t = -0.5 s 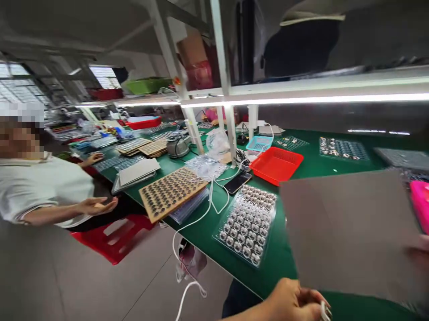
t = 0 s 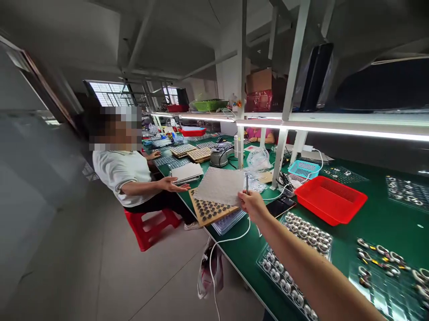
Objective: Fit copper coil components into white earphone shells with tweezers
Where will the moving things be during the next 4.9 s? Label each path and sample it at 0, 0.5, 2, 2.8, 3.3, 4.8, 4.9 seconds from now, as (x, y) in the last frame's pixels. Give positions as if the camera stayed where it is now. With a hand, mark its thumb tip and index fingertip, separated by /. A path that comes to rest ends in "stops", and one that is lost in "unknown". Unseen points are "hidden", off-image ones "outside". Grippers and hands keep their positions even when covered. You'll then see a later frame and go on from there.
metal tweezers: (247, 184) (299, 250) outside outside outside outside outside
grey cardboard sheet: (220, 185) (214, 203) hidden hidden hidden hidden hidden
right hand: (237, 189)/(236, 192) (291, 259)/(284, 274) outside outside outside outside outside

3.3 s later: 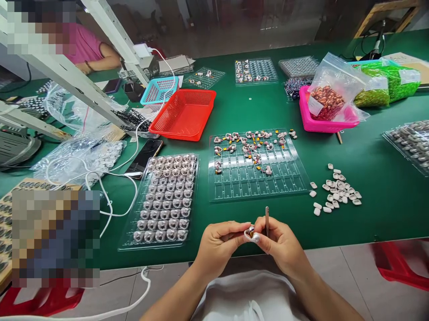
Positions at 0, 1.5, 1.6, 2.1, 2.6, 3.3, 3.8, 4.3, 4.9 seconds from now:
metal tweezers: (267, 223) (260, 243) (259, 245) (252, 255) (275, 230) (292, 246) (282, 237) (278, 229) (293, 288)
white clip earphone body: (251, 235) (245, 237) (245, 236) (244, 234) (242, 235) (239, 234) (238, 233) (240, 242) (251, 239)
left hand: (254, 236)/(252, 228) (249, 242)/(252, 235) (249, 241)/(252, 234) (248, 236)/(248, 231) (245, 233)/(245, 234) (243, 228)/(242, 230) (242, 228)/(241, 229) (245, 239)/(243, 240) (257, 235)/(255, 240)
right hand: (253, 234)/(257, 237) (254, 241)/(246, 241) (255, 241)/(246, 241) (254, 240)/(244, 238) (270, 231)/(256, 225) (272, 246)/(269, 237) (262, 240)/(260, 236) (261, 239)/(258, 240) (268, 255)/(264, 265)

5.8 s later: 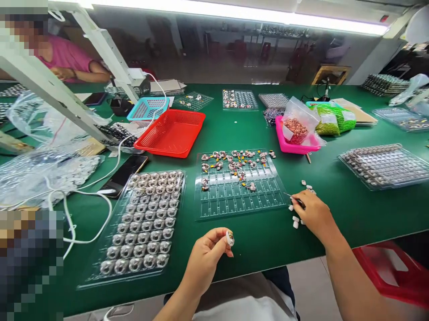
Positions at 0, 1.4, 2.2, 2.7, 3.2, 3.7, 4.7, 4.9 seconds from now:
metal tweezers: (297, 201) (243, 243) (247, 239) (240, 242) (242, 240) (243, 243) (249, 238) (250, 237)
white clip earphone body: (230, 238) (222, 250) (224, 249) (218, 241) (222, 247) (224, 250) (234, 253) (235, 252)
left hand: (231, 235)/(233, 239) (225, 245)/(227, 244) (224, 247)/(225, 243) (219, 238)/(219, 234) (224, 243)/(225, 240) (223, 247)/(226, 241) (228, 253)/(237, 241) (228, 254)/(238, 240)
right hand: (294, 201)/(290, 202) (231, 249)/(226, 248) (231, 247)/(230, 246) (234, 248)/(229, 245) (232, 248)/(228, 248) (233, 249)/(228, 246) (236, 248)/(232, 244) (236, 247)/(233, 245)

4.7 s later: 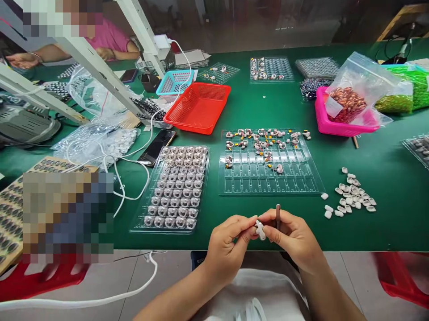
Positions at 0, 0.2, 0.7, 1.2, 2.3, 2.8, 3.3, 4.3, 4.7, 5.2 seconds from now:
metal tweezers: (278, 219) (278, 218) (282, 222) (282, 232) (281, 240) (278, 226) (278, 223) (279, 220) (278, 221) (278, 232)
white clip earphone body: (260, 230) (261, 229) (261, 230) (261, 233) (260, 235) (261, 237) (263, 239) (262, 233) (261, 233) (262, 244)
small white earphone shell cap: (261, 226) (261, 226) (260, 224) (260, 227) (261, 229) (262, 233) (262, 234) (261, 228) (260, 229) (263, 239)
left hand: (254, 230)/(265, 220) (254, 230)/(265, 219) (260, 229)/(263, 221) (259, 232)/(262, 224) (260, 233)/(257, 227) (260, 239)/(258, 231) (260, 240)/(258, 232) (261, 234)/(258, 226) (261, 234)/(258, 226) (265, 240)/(252, 232)
right hand: (262, 226)/(258, 222) (263, 225)/(259, 223) (265, 227)/(264, 228) (265, 232)/(263, 233) (266, 237)/(267, 235) (267, 234)/(258, 226) (265, 234)/(260, 228) (266, 228)/(261, 225) (264, 229)/(259, 227) (264, 241)/(259, 243)

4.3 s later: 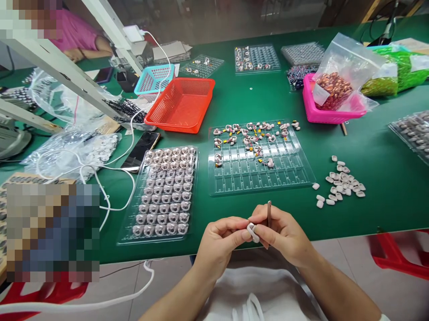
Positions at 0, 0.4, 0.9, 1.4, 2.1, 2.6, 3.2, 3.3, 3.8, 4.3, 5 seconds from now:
metal tweezers: (269, 218) (269, 219) (270, 229) (270, 236) (271, 221) (276, 223) (283, 244) (287, 244) (288, 247) (274, 263) (277, 274)
white clip earphone body: (253, 233) (252, 233) (254, 244) (254, 247) (266, 237) (262, 238) (264, 248) (264, 248) (266, 250) (253, 256) (251, 259)
small white earphone shell cap: (252, 228) (251, 229) (254, 239) (254, 242) hidden hidden (260, 240) (261, 241) (264, 242) (260, 245) (255, 249)
left hand: (252, 235)/(248, 226) (252, 234)/(249, 226) (256, 241)/(243, 232) (256, 242)/(245, 240) (261, 241)/(263, 234) (252, 241)/(263, 233) (259, 258)/(266, 248) (258, 256)/(259, 240) (261, 256)/(263, 235) (257, 250)/(254, 232) (253, 254)/(253, 231)
right hand: (257, 228)/(252, 225) (255, 229)/(250, 227) (256, 240)/(251, 243) (257, 244)/(250, 245) (265, 236)/(254, 236) (261, 236)/(255, 240) (260, 248)/(252, 244) (261, 246)/(253, 245) (263, 248)/(254, 247) (256, 251)/(249, 248) (256, 255)/(247, 245)

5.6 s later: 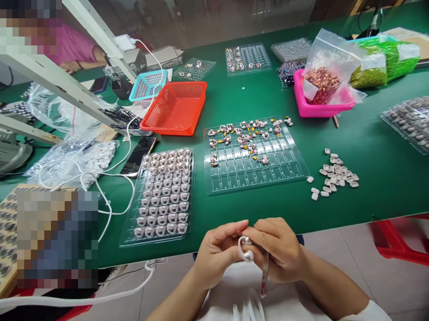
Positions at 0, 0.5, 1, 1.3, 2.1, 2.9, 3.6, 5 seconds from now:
metal tweezers: (265, 270) (269, 276) (266, 208) (260, 217) (247, 224) (243, 226) (233, 173) (264, 220)
white clip earphone body: (245, 249) (241, 248) (249, 216) (250, 212) (230, 224) (139, 171) hidden hidden
small white earphone shell cap: (247, 241) (244, 241) (252, 214) (252, 210) (231, 221) hidden hidden hidden
white earphone with exposed coil: (214, 160) (214, 160) (214, 160) (214, 160) (214, 160) (214, 160) (214, 160) (251, 225)
left hand: (249, 254)/(247, 224) (248, 251)/(247, 230) (246, 219)/(249, 214) (246, 215)/(251, 216) (229, 234)/(230, 229) (143, 172)/(144, 173) (199, 202)/(209, 191) (248, 233)/(250, 227)
right hand: (251, 250)/(239, 238) (247, 247)/(239, 242) (246, 214)/(253, 230) (247, 213)/(251, 225) (230, 227)/(227, 229) (235, 229)/(223, 223) (230, 175)/(225, 175) (255, 226)/(253, 227)

